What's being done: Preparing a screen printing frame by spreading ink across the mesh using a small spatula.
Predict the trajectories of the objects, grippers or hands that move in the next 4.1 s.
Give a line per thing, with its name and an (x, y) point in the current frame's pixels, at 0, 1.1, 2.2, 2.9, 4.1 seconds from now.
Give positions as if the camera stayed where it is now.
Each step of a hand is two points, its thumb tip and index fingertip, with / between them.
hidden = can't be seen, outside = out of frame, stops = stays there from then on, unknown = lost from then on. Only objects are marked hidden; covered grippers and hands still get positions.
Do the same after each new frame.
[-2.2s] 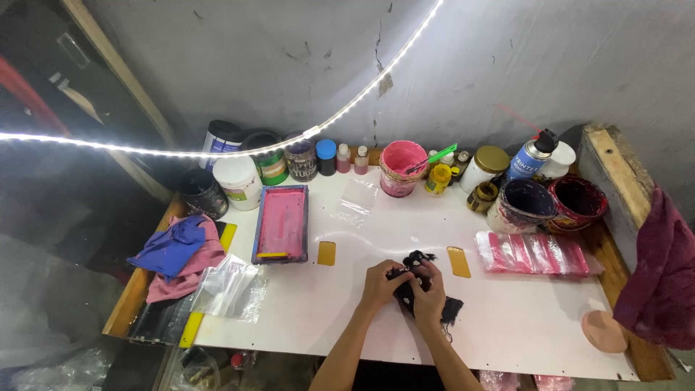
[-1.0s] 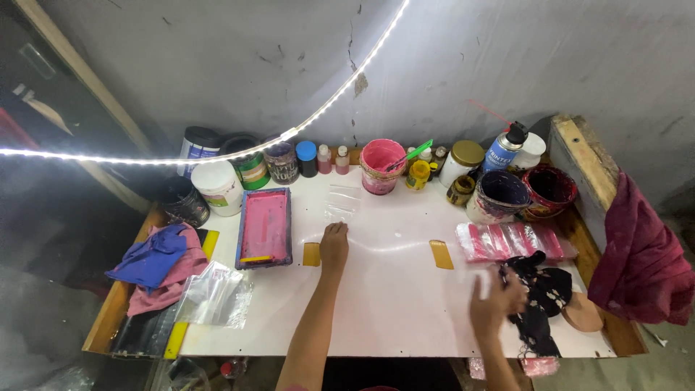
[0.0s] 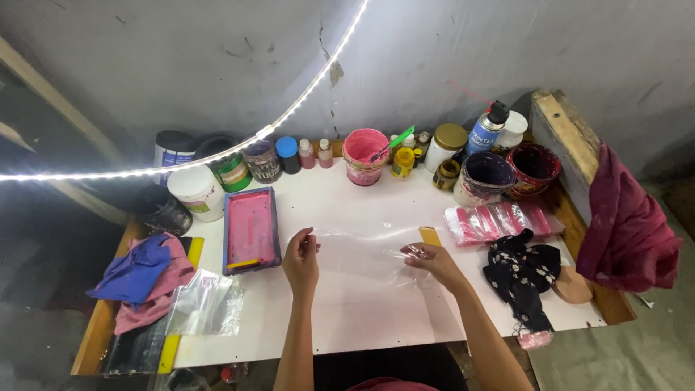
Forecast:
clear plastic bag: (364, 256) (367, 231) (366, 223) stops
left hand: (311, 238)/(311, 232) (321, 241)/(327, 233) (322, 233)/(315, 222) (322, 233)/(321, 227) (355, 228)/(346, 214)
right hand: (401, 261)/(404, 254) (421, 237)/(415, 219) (411, 222)/(415, 214) (417, 223)/(414, 219) (385, 227)/(383, 216)

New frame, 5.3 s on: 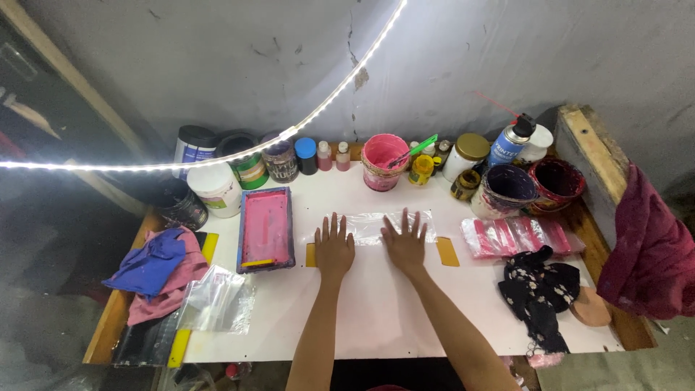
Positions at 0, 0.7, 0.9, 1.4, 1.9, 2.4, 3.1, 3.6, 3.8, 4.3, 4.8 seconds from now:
blue screen printing frame with pink mesh: (266, 228) (266, 228) (266, 228) (266, 228) (266, 228) (266, 228) (265, 230) (265, 227) (264, 221) (353, 219) (414, 223)
left hand: (350, 234)/(344, 219) (349, 233)/(343, 218) (347, 232)/(341, 216) (353, 231)/(338, 216) (358, 240)/(346, 220) (354, 257)/(348, 262) (234, 266)/(236, 261) (240, 269)/(238, 263) (246, 268)/(240, 260) (328, 258)/(326, 252) (391, 252)/(385, 249)
right hand: (381, 229)/(385, 218) (418, 223)/(426, 213) (419, 224)/(428, 213) (419, 229)/(430, 219) (421, 238)/(430, 227) (383, 263)/(389, 264) (289, 249)/(293, 245) (292, 251)/(295, 246) (293, 252)/(296, 242) (379, 249)/(384, 242) (434, 256)/(438, 252)

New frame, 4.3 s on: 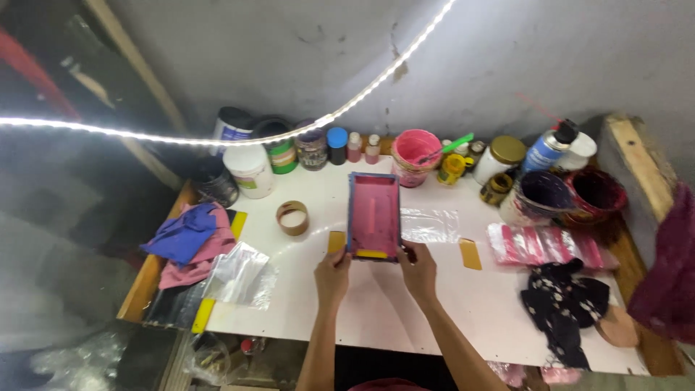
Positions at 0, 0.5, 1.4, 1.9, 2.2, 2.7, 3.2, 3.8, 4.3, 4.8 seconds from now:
blue screen printing frame with pink mesh: (375, 216) (435, 225) (438, 226) stops
green-handled spatula: (447, 149) (447, 149) (447, 149) (447, 149) (447, 149) (447, 149) (433, 152) (428, 149) (435, 162) (436, 175)
left hand: (348, 252)/(346, 246) (410, 251)/(405, 248) (421, 257)/(416, 253) (423, 259)/(417, 255) (423, 259)/(417, 256) (405, 252)/(398, 260) (406, 251)/(396, 270) stops
right hand: (399, 247)/(404, 241) (454, 259)/(458, 255) (464, 251)/(466, 247) (466, 252)/(467, 249) (467, 252)/(469, 250) (451, 162)/(461, 162) (425, 146)/(444, 145) (442, 143)/(444, 147) (457, 158)/(455, 161) (451, 171)/(453, 175)

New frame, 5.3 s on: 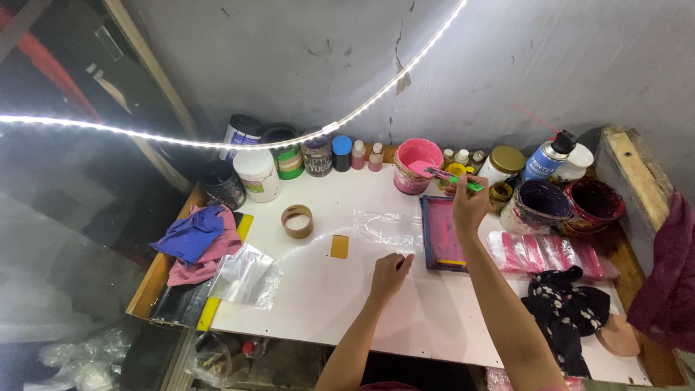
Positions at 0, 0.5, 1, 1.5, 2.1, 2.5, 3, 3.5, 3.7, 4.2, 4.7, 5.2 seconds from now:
green-handled spatula: (444, 176) (485, 197) (482, 247) (478, 253) (481, 254) (485, 240) (462, 250) (463, 256) (486, 227) (427, 166) stops
left hand: (410, 256)/(402, 273) (411, 257)/(402, 274) (412, 258)/(402, 275) (411, 258)/(401, 276) (410, 258)/(400, 275) (411, 258)/(401, 275) (410, 258)/(401, 275) (409, 259)/(401, 276) (409, 259)/(401, 276) (410, 256)/(403, 274) (449, 278)/(422, 234) (455, 271)/(426, 230)
right hand: (461, 175)/(462, 179) (516, 211)/(517, 212) (510, 260)/(511, 260) (503, 266)/(503, 267) (510, 265)/(508, 264) (504, 249)/(505, 247) (476, 265)/(465, 256) (477, 269)/(467, 263) (486, 231)/(476, 223) (427, 166)/(423, 159) (450, 268)/(445, 252) (447, 254)/(443, 250)

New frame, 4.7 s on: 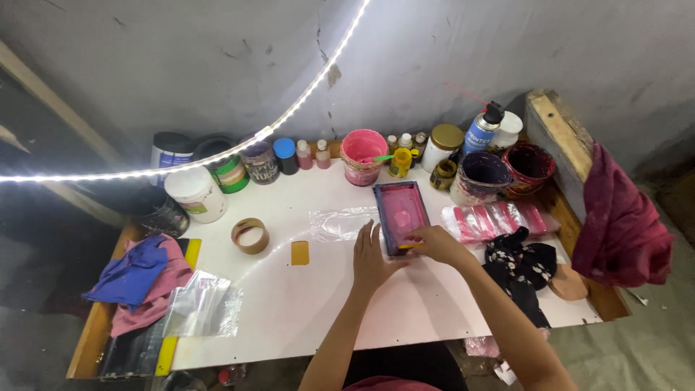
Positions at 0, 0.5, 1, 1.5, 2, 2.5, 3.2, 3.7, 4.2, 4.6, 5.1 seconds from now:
small yellow squeegee: (410, 245) (407, 237) (407, 207) (406, 198) (399, 198) (394, 197) (399, 214) (403, 235) (404, 204) (404, 226) (407, 216)
left hand: (412, 263)/(379, 225) (416, 255)/(383, 220) stops
right hand: (412, 252)/(405, 238) (408, 239)/(403, 236) (406, 206)/(412, 211) (406, 201)/(411, 205) (398, 200)/(407, 202) (392, 199)/(398, 201) (402, 212)/(402, 217) (407, 236)/(406, 238) (407, 205)/(408, 205) (412, 233)/(411, 232) (408, 223)/(413, 222)

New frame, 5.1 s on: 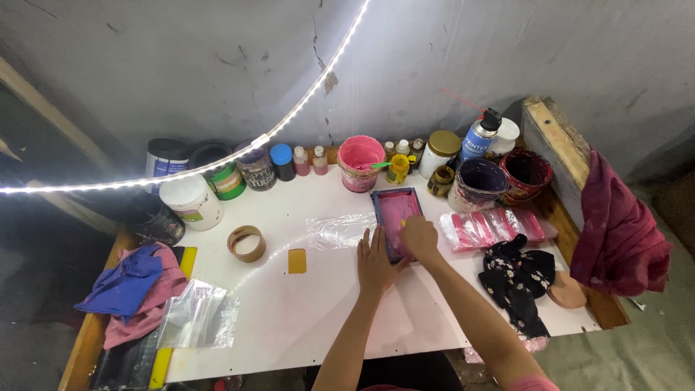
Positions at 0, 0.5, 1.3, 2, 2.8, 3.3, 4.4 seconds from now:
small yellow squeegee: (405, 224) (405, 222) (393, 207) (397, 234) (400, 205) (406, 229) (396, 222)
right hand: (406, 230)/(411, 230) (403, 224)/(413, 227) (401, 202)/(401, 206) (401, 233)/(399, 236) (402, 204)/(402, 203) (411, 231)/(408, 229) (390, 223)/(401, 229)

